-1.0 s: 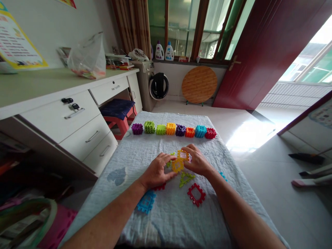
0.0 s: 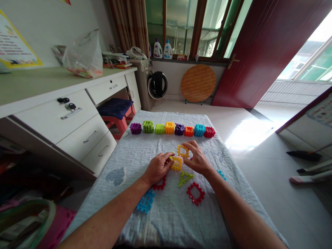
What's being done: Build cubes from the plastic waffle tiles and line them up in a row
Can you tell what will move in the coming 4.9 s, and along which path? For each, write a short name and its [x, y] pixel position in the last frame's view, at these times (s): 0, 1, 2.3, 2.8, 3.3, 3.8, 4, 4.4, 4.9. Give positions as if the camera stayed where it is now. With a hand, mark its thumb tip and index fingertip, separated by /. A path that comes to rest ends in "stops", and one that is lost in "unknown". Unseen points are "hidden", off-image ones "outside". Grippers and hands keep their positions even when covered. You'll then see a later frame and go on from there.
yellow square waffle tile: [177, 164] [175, 164] [170, 124] [170, 124] [170, 124] hidden hidden hidden hidden
yellow square waffle tile: [183, 151] [176, 162] [170, 122] stops
red window-pattern waffle tile: [198, 160] [198, 160] [198, 160] [198, 160] [198, 160] [195, 156] [191, 153] [192, 158] [192, 158]
left hand: [173, 161]/[175, 155] [161, 160]/[161, 156] [155, 157]/[158, 153] stops
right hand: [183, 158]/[181, 146] [174, 170]/[176, 160] [171, 126]/[171, 121] [172, 128]/[172, 117] [198, 158]/[195, 149] [196, 161]/[189, 152] [195, 153]/[190, 151] [197, 151]/[194, 147] [212, 177]/[214, 165]

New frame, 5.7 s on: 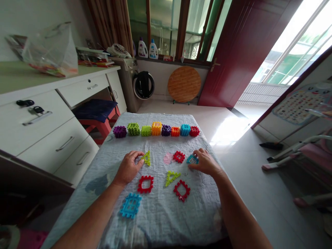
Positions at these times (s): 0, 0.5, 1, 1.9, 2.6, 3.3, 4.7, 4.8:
red window-pattern waffle tile: [178, 157] [178, 157] [178, 157] [178, 157] [178, 157] [178, 157] [168, 155] [163, 157]
red square frame waffle tile: [146, 184] [146, 184] [146, 184] [146, 184] [163, 154] [163, 161] stops
red square frame waffle tile: [182, 190] [182, 190] [182, 190] [182, 190] [182, 190] [180, 190] [163, 160] [162, 159]
blue square waffle tile: [193, 160] [192, 131] [186, 126] stops
right hand: [191, 163]/[193, 154] [192, 137]/[189, 127] [188, 130]/[184, 123] [149, 189]/[150, 175] [165, 159]/[164, 159] [179, 200]/[177, 180] [166, 160]/[167, 147] [162, 163]/[162, 149]

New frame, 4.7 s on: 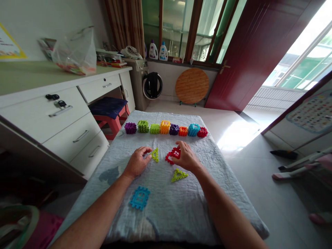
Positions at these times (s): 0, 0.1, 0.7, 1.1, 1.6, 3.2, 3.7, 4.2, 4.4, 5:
red window-pattern waffle tile: [176, 153] [172, 155] [173, 156] [208, 127] [204, 127] hidden [205, 127] hidden hidden hidden
red square frame waffle tile: [171, 159] [170, 157] [173, 159] [207, 129] [204, 129] hidden hidden hidden hidden hidden
red square frame waffle tile: [171, 157] [171, 156] [173, 157] [207, 129] [204, 128] hidden hidden hidden hidden hidden
lime green triangle tile: [178, 176] [178, 176] [178, 176] [178, 176] [178, 176] [178, 176] [178, 176] [173, 164] [171, 158] [173, 161]
right hand: [174, 158]/[175, 145] [171, 160]/[171, 147] [173, 161]/[172, 147] [207, 134]/[206, 123] [206, 132]/[201, 119] unknown

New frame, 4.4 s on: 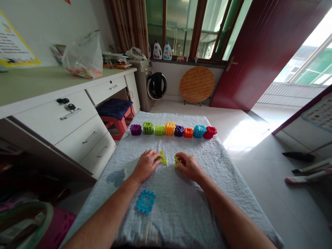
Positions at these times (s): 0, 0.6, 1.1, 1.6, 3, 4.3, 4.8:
lime green triangle tile: [162, 158] [162, 159] [157, 158] [156, 158] [160, 162] stops
lime green triangle tile: [177, 161] [178, 164] [173, 163] [164, 161] [161, 165] stops
left hand: [160, 161]/[162, 158] [160, 155]/[161, 157] [160, 163]/[159, 153] [158, 166]/[159, 153] [162, 171]/[163, 156] [155, 166]/[158, 162] [155, 164]/[157, 163]
right hand: [179, 163]/[175, 160] [181, 169]/[177, 157] [179, 164]/[174, 158] [180, 173]/[167, 162] [175, 174]/[164, 163] [177, 173]/[168, 163] [176, 173]/[169, 163]

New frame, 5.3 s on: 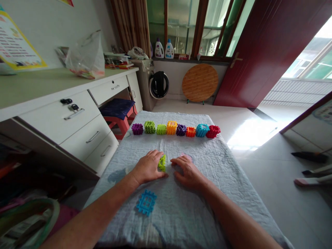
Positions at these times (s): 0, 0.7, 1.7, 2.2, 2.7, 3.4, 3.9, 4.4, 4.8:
blue square waffle tile: [146, 202] [146, 202] [146, 202] [146, 202] [146, 202] [154, 178] [155, 166] [167, 169] [167, 168]
lime green triangle tile: [162, 163] [161, 160] [164, 125] [165, 124] [162, 127] hidden hidden hidden hidden
lime green triangle tile: [162, 167] [160, 163] [163, 127] [165, 126] [162, 129] hidden hidden hidden hidden
left hand: [166, 173]/[164, 156] [157, 165]/[158, 160] [161, 127]/[159, 124] [163, 128]/[160, 125] [150, 169]/[154, 154] [154, 177]/[156, 178] [155, 169]/[157, 152] [166, 167]/[168, 164] [158, 155]/[162, 153]
right hand: [178, 174]/[170, 164] [179, 174]/[170, 164] [179, 174]/[172, 165] [180, 174]/[172, 166] [180, 172]/[173, 165] [181, 169]/[174, 164] [181, 170]/[174, 165] [170, 177]/[169, 159] [169, 176]/[167, 164]

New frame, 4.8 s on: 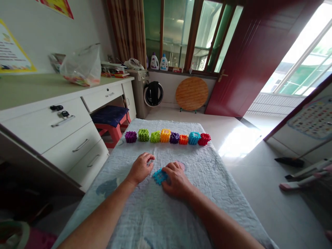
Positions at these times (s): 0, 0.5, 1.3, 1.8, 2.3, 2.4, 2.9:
blue square waffle tile: [160, 176] [165, 177] [196, 134] [194, 134] stops
right hand: [163, 184]/[160, 172] [166, 187]/[163, 173] [198, 139]/[193, 132] [197, 138]/[191, 131] [196, 137]/[192, 128] [196, 137]/[191, 128] [195, 139]/[190, 129]

